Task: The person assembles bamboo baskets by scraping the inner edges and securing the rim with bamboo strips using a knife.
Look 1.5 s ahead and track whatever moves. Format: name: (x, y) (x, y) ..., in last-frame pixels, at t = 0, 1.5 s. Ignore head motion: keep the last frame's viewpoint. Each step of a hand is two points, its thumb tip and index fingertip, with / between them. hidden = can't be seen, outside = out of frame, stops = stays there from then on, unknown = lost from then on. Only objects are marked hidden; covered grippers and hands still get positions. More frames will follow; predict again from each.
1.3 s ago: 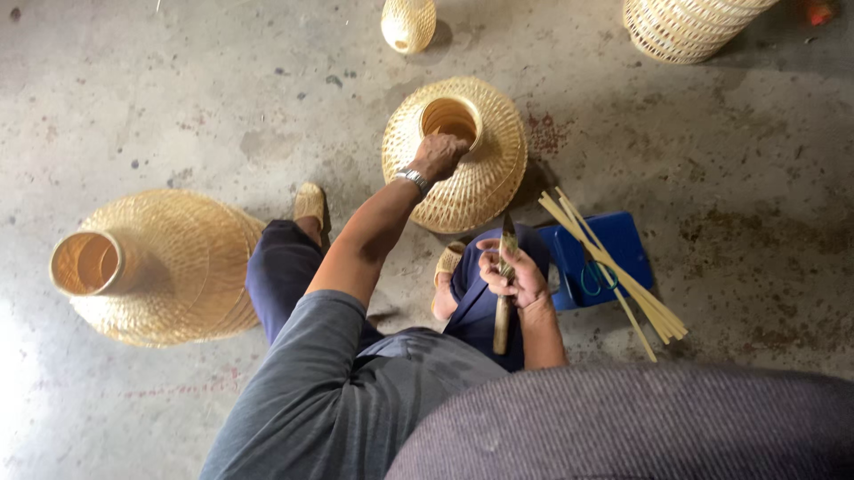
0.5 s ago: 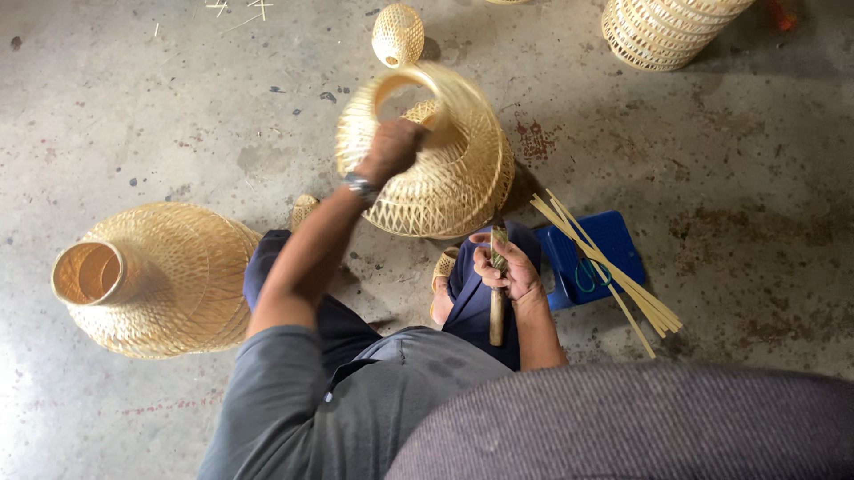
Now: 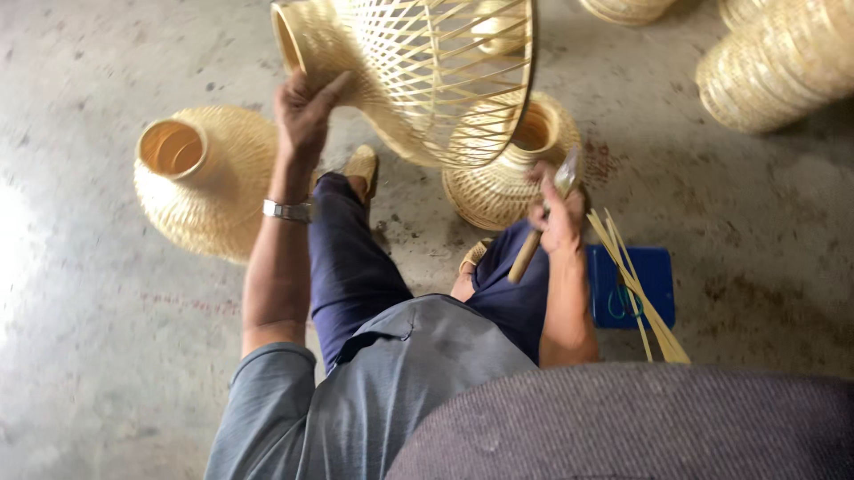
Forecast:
open-weave bamboo basket with narrow neck: (420, 67) (385, 93)
knife with wooden handle: (547, 216) (490, 134)
left hand: (343, 78)/(344, 71) (351, 160)/(347, 144)
right hand: (548, 177)/(536, 176) (473, 110)/(469, 97)

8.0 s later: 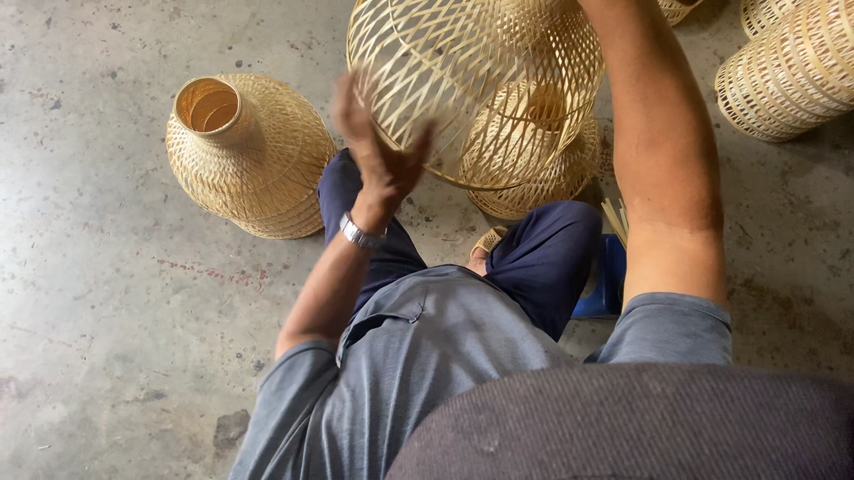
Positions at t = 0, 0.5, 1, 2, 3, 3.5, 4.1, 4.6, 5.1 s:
open-weave bamboo basket with narrow neck: (480, 73) (455, 64) (471, 41) (470, 23) (473, 25) (455, 31) (466, 44) (488, 44) (487, 33)
knife with wooden handle: hidden hidden hidden (485, 120) (495, 125) (499, 94) (573, 117) (638, 86) (651, 69)
left hand: (438, 119)/(383, 76) (376, 123)/(403, 88) (328, 47)/(339, 22) outside outside (308, 28)/outside (349, 68)/(342, 44) (330, 77)/(349, 43) (329, 35)/(334, 4)

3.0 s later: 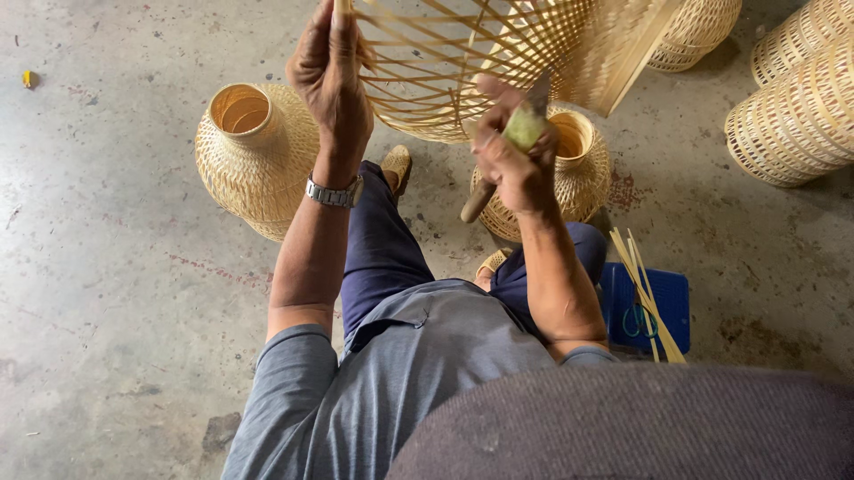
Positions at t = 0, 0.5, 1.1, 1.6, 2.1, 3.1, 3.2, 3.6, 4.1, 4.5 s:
open-weave bamboo basket with narrow neck: (496, 56) (480, 60) (488, 73) (508, 74) (509, 65) (468, 49) stops
knife with wooden handle: (511, 147) (517, 118) (584, 145) (645, 120) (658, 106) (497, 128) (496, 131) (497, 136) stops
left hand: (340, 24)/outside (347, 50)/(338, 16) (379, 87)/(376, 66) (362, 94)/(381, 66) (365, 57)/(372, 31) (341, 63)/(357, 52) (341, 64)/(356, 55) (343, 70)/(357, 64) (343, 77)/(358, 71) (347, 81)/(365, 78)
right hand: (478, 132)/(480, 83) (489, 101)/(492, 43) (556, 107)/(558, 96) (617, 93)/(629, 131) (627, 68)/(639, 80) (458, 113)/(468, 78) (457, 116)/(467, 82) (459, 126)/(462, 107) (454, 124)/(459, 85) (462, 126)/(470, 88)

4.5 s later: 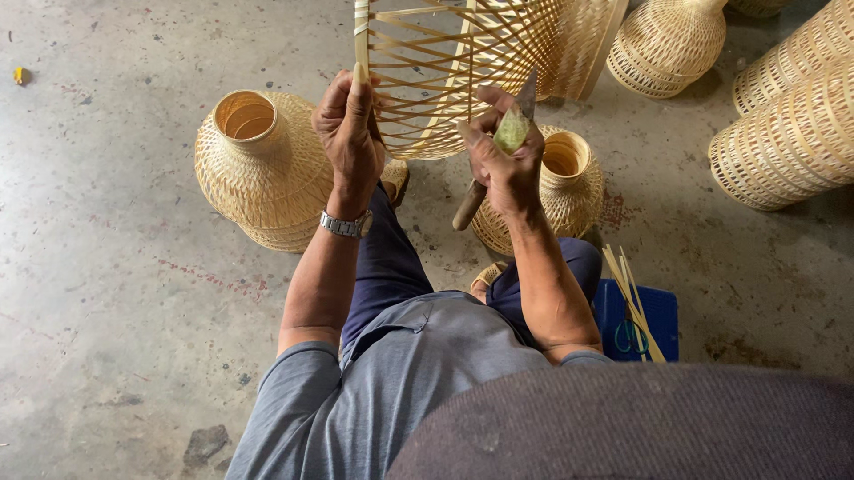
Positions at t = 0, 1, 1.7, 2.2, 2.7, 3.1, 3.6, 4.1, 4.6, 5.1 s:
open-weave bamboo basket with narrow neck: (480, 64) (472, 65) (461, 101) (459, 114) (441, 124) (471, 101) (502, 82) (514, 76) (522, 75) (521, 79)
knife with wooden handle: (502, 149) (502, 160) (593, 103) (584, 106) (570, 118) (603, 118) (623, 133) (629, 144) stops
left hand: (359, 85)/(376, 84) (352, 100)/(365, 93) (339, 151)/(416, 103) (338, 140)/(424, 100) (318, 175)/(424, 102) (358, 168)/(403, 88) (386, 86)/(387, 64) (391, 89)/(390, 53) (369, 71)/(389, 40) (395, 73)/(403, 46)
right hand: (467, 134)/(476, 98) (478, 144)/(477, 117) (556, 84)/(578, 113) (546, 85)/(560, 108) (534, 99)/(551, 121) (572, 94)/(573, 114) (590, 105)/(604, 133) (595, 114)/(597, 119) (608, 109)/(608, 113) (604, 117)/(605, 117)

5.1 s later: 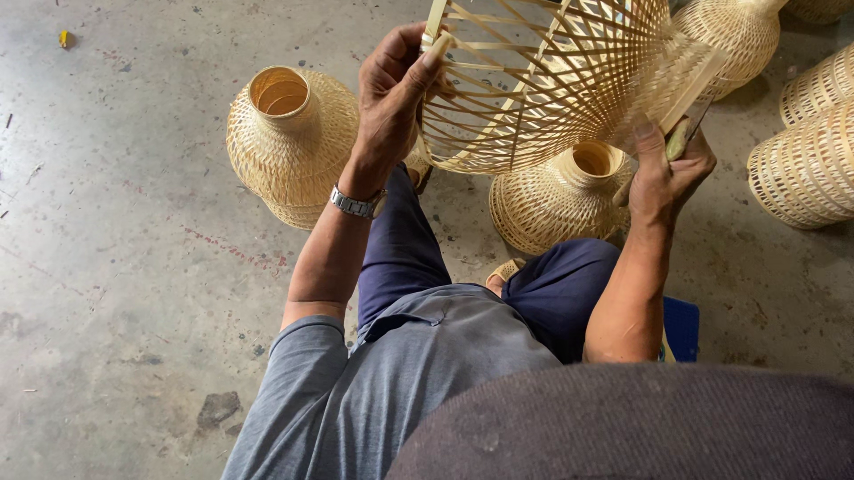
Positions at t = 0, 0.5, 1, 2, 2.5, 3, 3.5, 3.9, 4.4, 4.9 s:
open-weave bamboo basket with narrow neck: (560, 73) (564, 71) (556, 69) (564, 75) (555, 84) (550, 95) (566, 112) (543, 124) (528, 130) (531, 172)
knife with wooden handle: (670, 149) (671, 154) (659, 158) (663, 160) (653, 172) (627, 203) (614, 237) (567, 290) (577, 297) (680, 256)
left hand: (431, 59)/(442, 31) (436, 55)/(440, 31) (438, 55)/(427, 2) (419, 57)/(433, 29) (420, 68)/(432, 37) (429, 91)/(431, 66) (450, 94)/(456, 67) (463, 68)/(472, 55) (462, 15)/(464, 23) (516, 43)/(528, 44)
right hand: (644, 120)/(644, 119) (645, 123)/(646, 127) (630, 121)/(637, 141) (634, 119)/(639, 142) (632, 134)/(635, 155) (610, 171)/(611, 206) (604, 203)/(602, 239) (594, 257)/(580, 254) (623, 274)/(594, 262) (693, 225)/(700, 190)

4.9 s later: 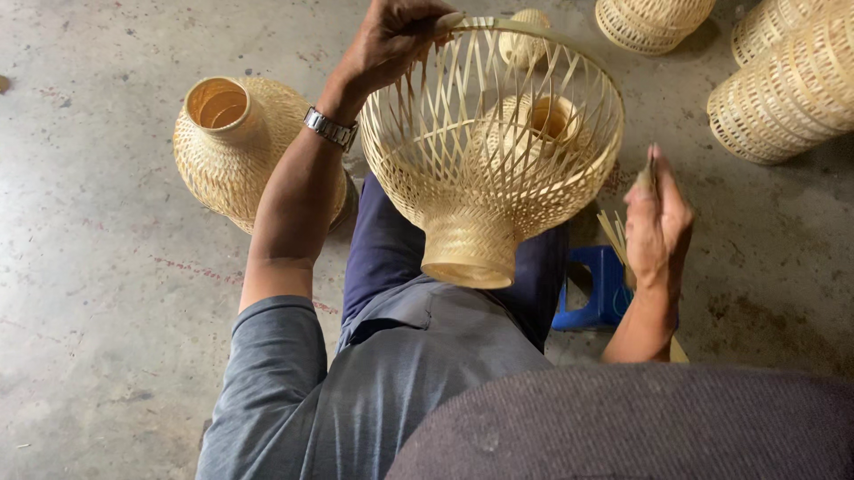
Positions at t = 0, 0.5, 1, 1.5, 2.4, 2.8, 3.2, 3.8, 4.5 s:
open-weave bamboo basket with narrow neck: (487, 153) (482, 172) stops
knife with wooden handle: (643, 213) (608, 151) (596, 143) (598, 145) (592, 143) (571, 130) (590, 137) (570, 125) (609, 139)
left hand: (448, 25)/(461, 24) (475, 71)/(482, 63) (478, 79)/(480, 72) stops
right hand: (650, 180)/(652, 145) (547, 135)/(548, 103) (526, 131)/(526, 97) (523, 128)/(526, 97) (524, 117)/(520, 92) (518, 114)/(516, 100) (512, 118)/(515, 95) (520, 114)/(517, 103) (524, 137)/(524, 101)

